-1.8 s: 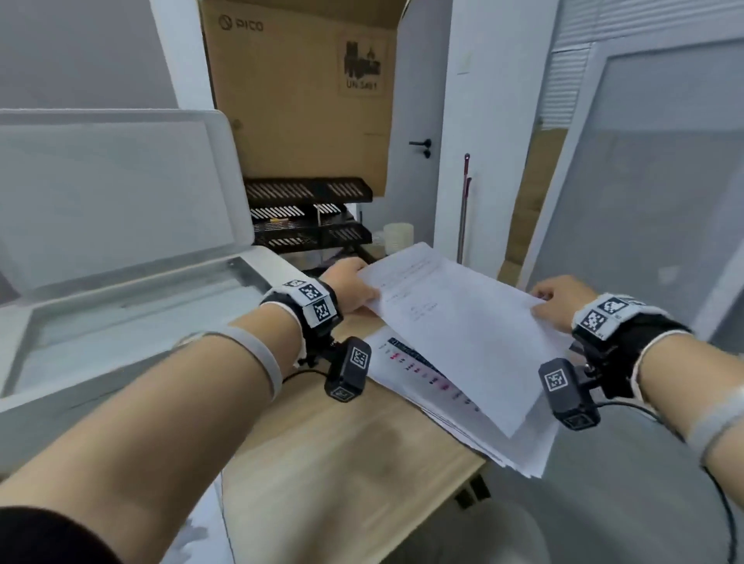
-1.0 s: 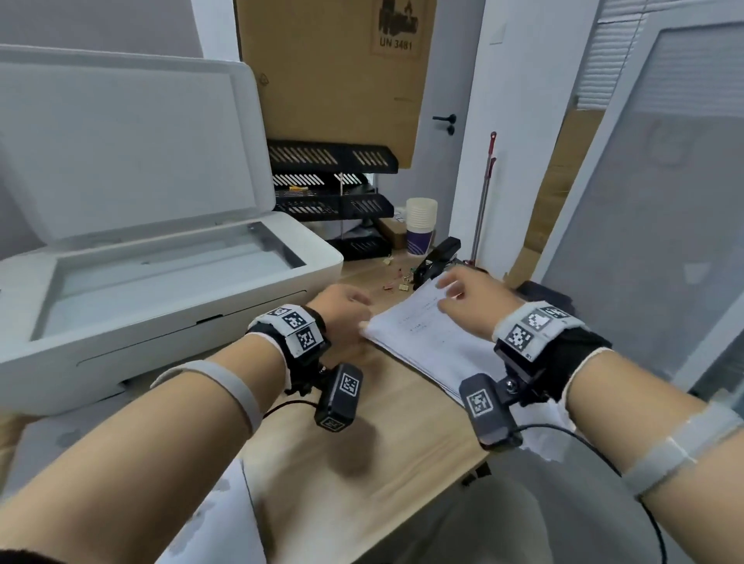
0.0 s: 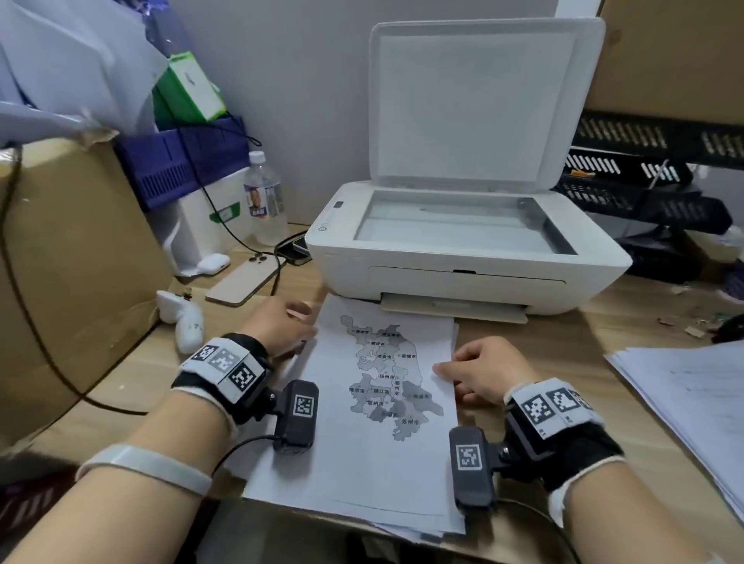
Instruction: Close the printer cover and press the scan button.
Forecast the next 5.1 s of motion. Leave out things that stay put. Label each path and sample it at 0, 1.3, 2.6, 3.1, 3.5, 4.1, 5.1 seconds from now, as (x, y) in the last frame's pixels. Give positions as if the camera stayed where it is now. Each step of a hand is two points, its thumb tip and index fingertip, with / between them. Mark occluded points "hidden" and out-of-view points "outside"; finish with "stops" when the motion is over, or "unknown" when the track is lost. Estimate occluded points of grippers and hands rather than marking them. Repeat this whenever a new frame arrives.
sheet with printed map: (366, 407) (359, 412) (473, 165) (463, 213) (461, 216) stops
left hand: (317, 333)/(311, 315) (365, 281)/(372, 221) (400, 194)/(408, 195) (423, 236)/(411, 230) (416, 236)/(409, 231) (400, 167)/(398, 180) (368, 123)/(377, 122)
right hand: (435, 369)/(449, 374) (428, 328)/(453, 337) (540, 212)/(532, 184) (526, 227)/(536, 262) (528, 235)/(530, 244) (512, 195)/(511, 198) (452, 96)/(445, 36)

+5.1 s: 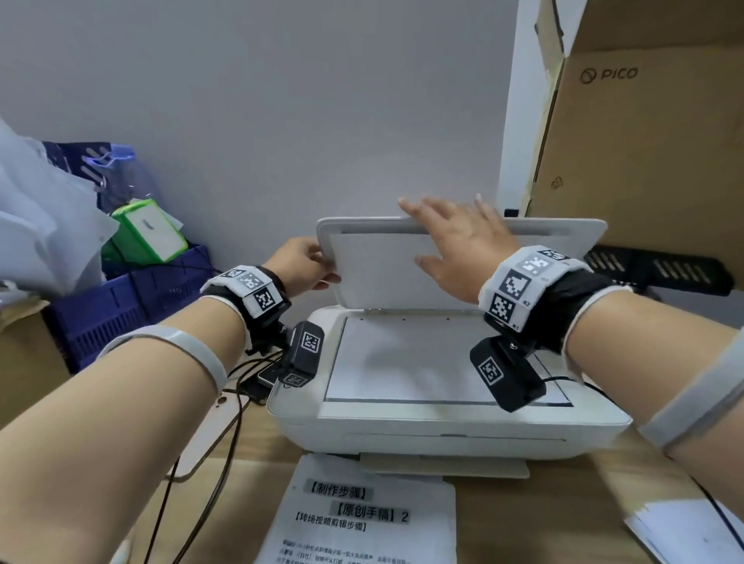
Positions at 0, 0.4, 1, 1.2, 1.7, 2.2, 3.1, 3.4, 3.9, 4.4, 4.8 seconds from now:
white printer cover: (442, 262) (440, 349) (454, 361) stops
left hand: (334, 265)/(343, 264) (284, 363)/(310, 344) (285, 365)/(304, 362) (283, 364)/(304, 361) (280, 366)/(301, 362) (284, 364)/(304, 348) stops
right hand: (417, 251)/(404, 198) (400, 393)/(393, 360) (409, 382)/(402, 361) (409, 383)/(402, 361) (410, 384)/(402, 362) (410, 382)/(402, 362) (408, 383)/(402, 362) (410, 383)/(403, 362) (411, 383)/(403, 363) (408, 386)/(402, 362) (391, 406)/(402, 361)

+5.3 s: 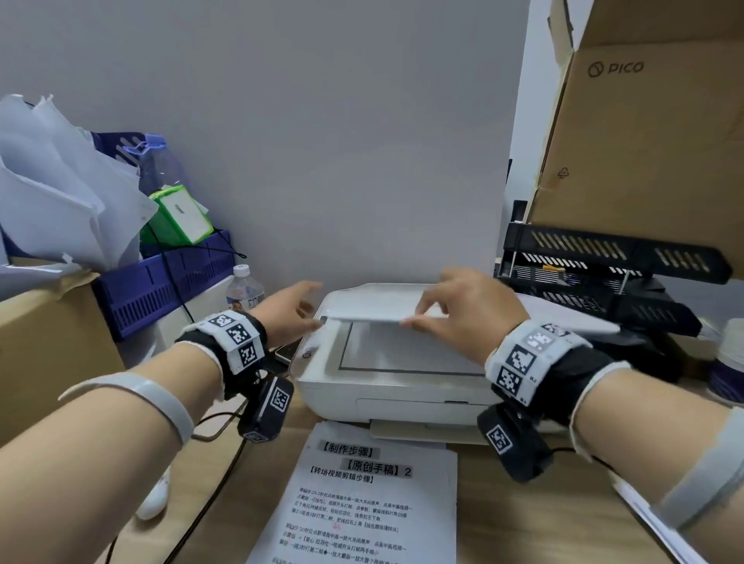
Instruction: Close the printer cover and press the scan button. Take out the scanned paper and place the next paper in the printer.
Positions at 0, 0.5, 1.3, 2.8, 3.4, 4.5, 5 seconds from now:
white printer cover: (459, 306) (454, 228) (447, 230) stops
sheet with printed map: (424, 349) (424, 349) (426, 338) outside outside stops
text sheet with bold headings: (363, 517) (363, 517) (363, 517) (363, 517) (363, 517) outside (390, 409)
left hand: (322, 322)/(321, 288) (360, 248)/(353, 236) (354, 269)/(364, 268) (705, 514)/(700, 471) (423, 464)/(421, 462) (353, 490)/(363, 421) (367, 286)/(358, 290)
right hand: (400, 319)/(423, 317) (430, 264)/(426, 246) (444, 387)/(452, 349) outside (461, 510)/(469, 522) (432, 530)/(429, 544) (480, 378)/(484, 382)

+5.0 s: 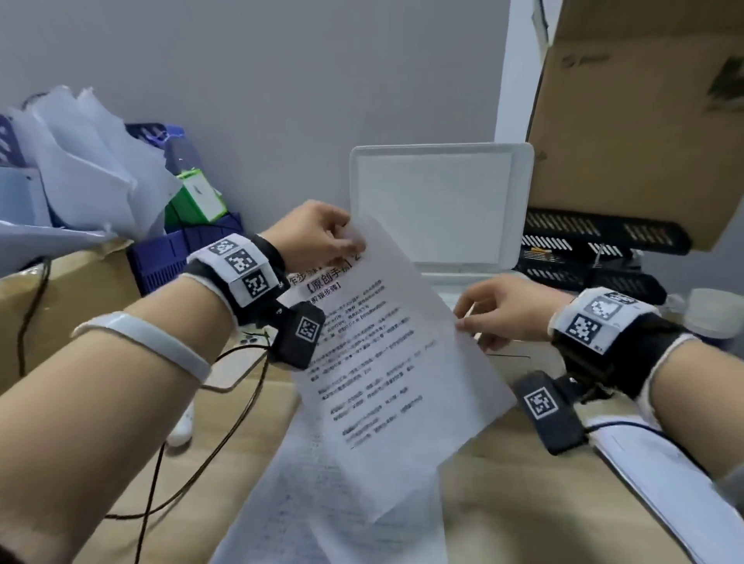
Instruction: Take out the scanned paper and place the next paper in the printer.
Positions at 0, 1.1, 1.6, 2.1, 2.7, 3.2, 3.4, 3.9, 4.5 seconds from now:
white printer cover: (439, 207) (439, 207) (439, 207) (439, 207) (434, 203) (440, 216) (432, 243) (439, 293) (445, 301)
text sheet with bold headings: (384, 361) (428, 301) (430, 302) (427, 302) (427, 302) (427, 302) (427, 302) hidden hidden
left hand: (362, 246)/(355, 250) (330, 306)/(368, 309) (347, 314)/(371, 310) (361, 284)/(362, 267) (374, 204)/(347, 190) (364, 216)/(360, 212) (351, 251)/(348, 251) (304, 312)/(324, 301) (309, 317)/(324, 303)
right hand: (457, 323)/(461, 326) (505, 318)/(503, 328) (513, 321)/(510, 333) (491, 288)/(488, 276) (437, 225)/(440, 205) (416, 214)/(411, 167) (404, 232)/(405, 233) (400, 317)/(404, 308) (413, 313)/(408, 308)

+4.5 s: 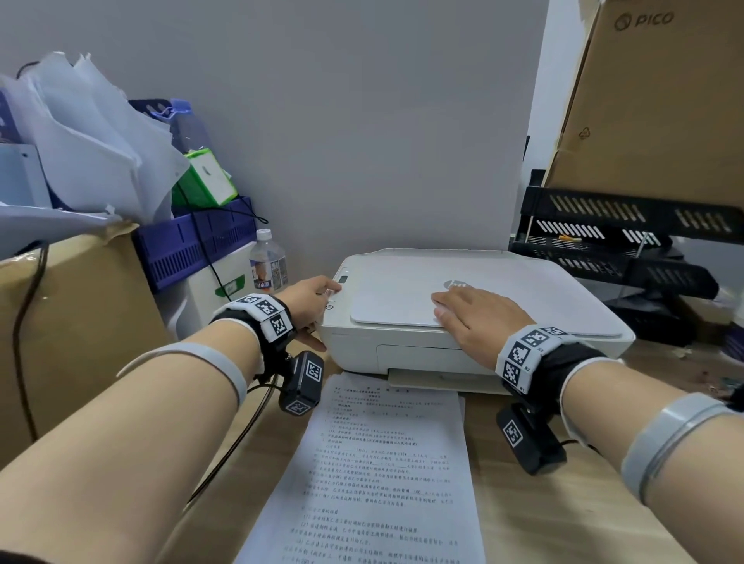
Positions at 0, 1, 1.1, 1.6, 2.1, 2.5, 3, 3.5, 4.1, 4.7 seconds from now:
white printer cover: (477, 293) (477, 293) (477, 293) (477, 293) (477, 293) (477, 293) (477, 293) (477, 293) (479, 280) (476, 192)
left hand: (326, 309)/(342, 293) (326, 301)/(338, 292) (327, 301)/(338, 292) (327, 311)/(336, 293) (325, 307)/(335, 292) (329, 310)/(335, 293) (329, 307)/(338, 293) (330, 303)/(338, 292) (326, 303)/(342, 295) (372, 214)/(378, 206)
right hand: (441, 306)/(434, 300) (441, 307)/(434, 297) (441, 307)/(435, 297) (442, 308)/(435, 297) (442, 307)/(435, 297) (441, 308)/(435, 297) (437, 309)/(435, 296) (431, 320)/(434, 299) (433, 305)/(448, 309) (458, 184)/(465, 145)

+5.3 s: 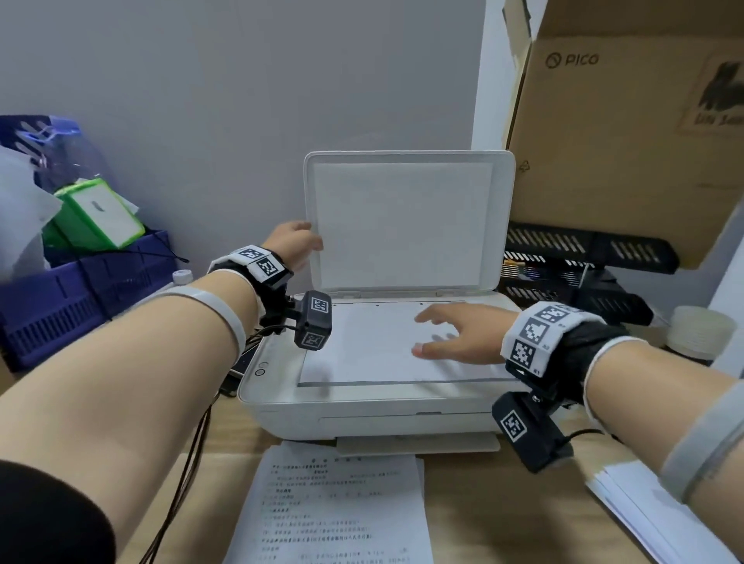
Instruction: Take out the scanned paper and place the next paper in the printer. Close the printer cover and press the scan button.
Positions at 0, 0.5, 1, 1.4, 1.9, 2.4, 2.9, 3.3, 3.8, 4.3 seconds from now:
text sheet with bold headings: (401, 343) (381, 370) (657, 315) outside outside outside stops
sheet with dense text: (331, 529) (331, 529) (331, 529) (331, 529) (331, 529) (331, 529) outside outside (372, 479) (411, 237)
left hand: (321, 248)/(314, 226) (319, 290)/(334, 291) (490, 278)/(485, 269) (674, 439)/(691, 429) (650, 504)/(644, 464) (443, 469)/(436, 477) (293, 505)/(294, 482) (320, 518)/(332, 461) (322, 386)/(312, 372) (308, 192)/(311, 192)
right hand: (413, 348)/(417, 317) (447, 403)/(434, 377) (743, 297)/outside outside outside (471, 537)/(475, 539) (402, 553)/outside (424, 558)/(410, 562) (417, 509)/(405, 480) (536, 205)/(506, 200)

